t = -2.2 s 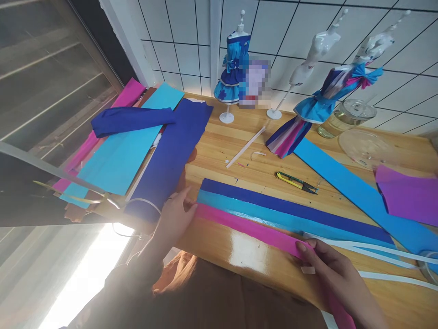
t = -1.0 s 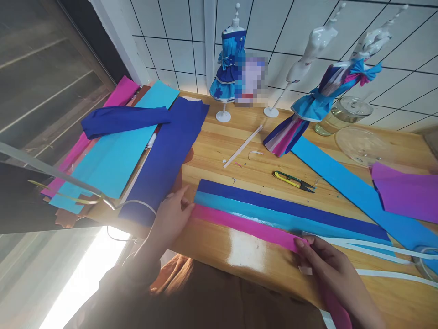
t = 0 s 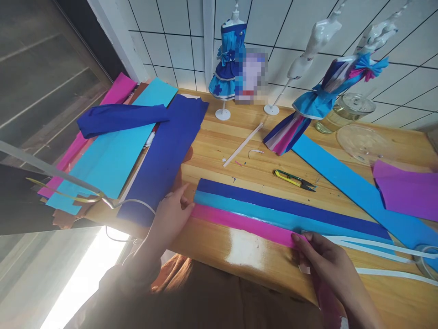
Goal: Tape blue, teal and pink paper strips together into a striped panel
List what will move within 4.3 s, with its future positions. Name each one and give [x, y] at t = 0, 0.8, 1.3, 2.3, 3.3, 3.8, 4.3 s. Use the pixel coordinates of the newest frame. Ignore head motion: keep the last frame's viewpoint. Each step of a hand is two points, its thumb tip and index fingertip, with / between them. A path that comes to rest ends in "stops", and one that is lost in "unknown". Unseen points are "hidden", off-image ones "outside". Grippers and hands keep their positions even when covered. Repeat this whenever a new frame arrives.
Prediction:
left hand: [192, 202]/[188, 184] [194, 202]/[190, 184] [238, 233]/[243, 231] [245, 242]/[249, 227] [269, 259]/[270, 237] [273, 262]/[276, 237] [279, 270]/[280, 239]
right hand: [295, 235]/[298, 250] [295, 233]/[298, 248] [299, 232]/[303, 246] [295, 230]/[297, 244] stops

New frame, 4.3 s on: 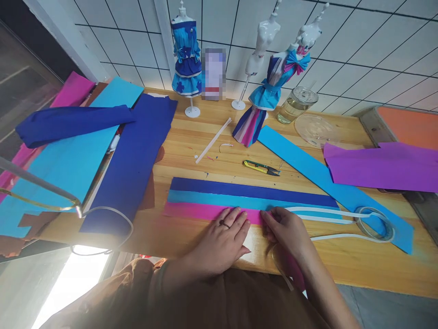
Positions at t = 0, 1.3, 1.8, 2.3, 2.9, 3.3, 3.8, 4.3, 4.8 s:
long pink paper strip: [250, 217] [248, 219] [245, 218] [251, 219] [258, 219] [262, 220] [262, 220] [248, 217] [256, 216]
white tape backing strip: [322, 219] [322, 219] [322, 219] [322, 219] [322, 219] [322, 219] [322, 219] [322, 219] [332, 226]
left hand: [250, 251]/[250, 224] [222, 243]/[222, 216] [188, 231]/[185, 205] [184, 222]/[174, 198] [257, 261]/[257, 228] [268, 221]/[264, 214] [279, 229]/[274, 210] [290, 224]/[289, 224] [264, 189]/[260, 199]
right hand: [261, 211]/[267, 223] [247, 239]/[247, 217] [245, 240]/[246, 218] [248, 239]/[246, 220] [287, 217]/[281, 209] [291, 216]/[282, 210] [296, 217]/[287, 210] [297, 217]/[289, 212] [301, 217]/[293, 212]

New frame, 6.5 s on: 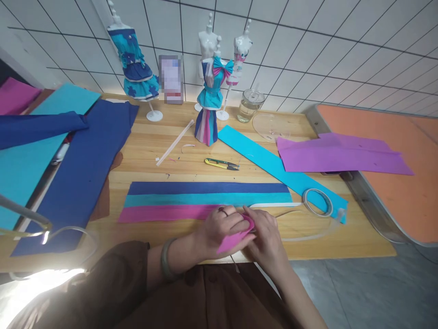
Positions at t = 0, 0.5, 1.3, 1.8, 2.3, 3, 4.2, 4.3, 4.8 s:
left hand: [254, 238]/[248, 231] [238, 214]/[241, 204] [232, 206]/[231, 208] [234, 207]/[231, 209] [232, 209]/[232, 201] [233, 206]/[231, 205] [227, 194]/[227, 187] [225, 187]/[223, 183] [242, 214]/[244, 215]
right hand: [243, 230]/[243, 208] [248, 224]/[244, 214] [251, 224]/[246, 213] [256, 225]/[254, 214] [259, 217]/[258, 216] [261, 211]/[261, 217] stops

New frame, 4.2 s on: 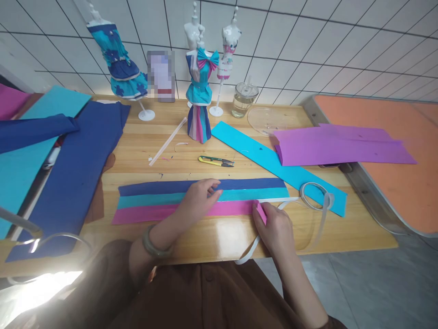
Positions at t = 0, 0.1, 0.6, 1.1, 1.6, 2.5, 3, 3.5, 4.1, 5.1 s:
white tape backing strip: [325, 212] [325, 212] [325, 212] [325, 212] [325, 212] [325, 212] [327, 212] [323, 220] [354, 233] [354, 233]
left hand: [221, 191]/[221, 185] [218, 185]/[216, 180] [235, 211]/[238, 212] [247, 220]/[252, 210] [245, 219]/[249, 214] [254, 202]/[259, 202] [255, 202]/[258, 204] [258, 203]/[258, 204] [258, 201]/[260, 200] [254, 206]/[257, 207]
right hand: [255, 207]/[258, 215] [254, 208]/[259, 215] [255, 210]/[258, 215] [255, 208]/[256, 213] [274, 214]/[274, 211] [282, 222]/[282, 217] [323, 212]/[322, 210] [321, 213]/[316, 201] [282, 206]/[277, 204] [280, 203]/[276, 204]

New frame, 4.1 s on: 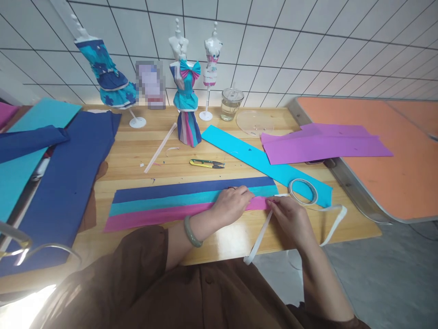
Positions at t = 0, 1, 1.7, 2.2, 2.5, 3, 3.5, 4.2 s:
white tape backing strip: [334, 224] [334, 224] [334, 224] [334, 224] [334, 224] [334, 224] [315, 217] [328, 223]
left hand: [248, 200]/[251, 199] [245, 205]/[248, 206] [256, 214]/[252, 205] [256, 212]/[252, 206] [252, 212]/[253, 204] [248, 230]/[248, 214] [248, 246]/[249, 225] [248, 247]/[249, 225]
right hand: [270, 203]/[267, 201] [269, 201]/[266, 201] [269, 199]/[273, 192] [263, 212]/[265, 199] [264, 211]/[264, 198] [258, 217]/[253, 200] [277, 214]/[274, 200] [286, 193]/[287, 189]

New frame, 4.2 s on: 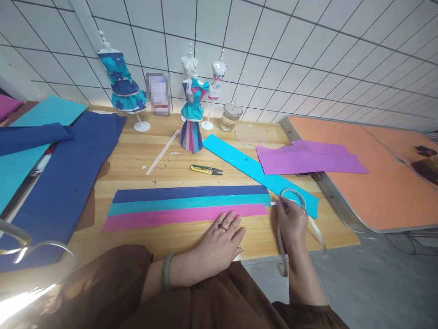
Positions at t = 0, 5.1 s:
right hand: [279, 201]/[279, 198] [150, 225]/[149, 207]

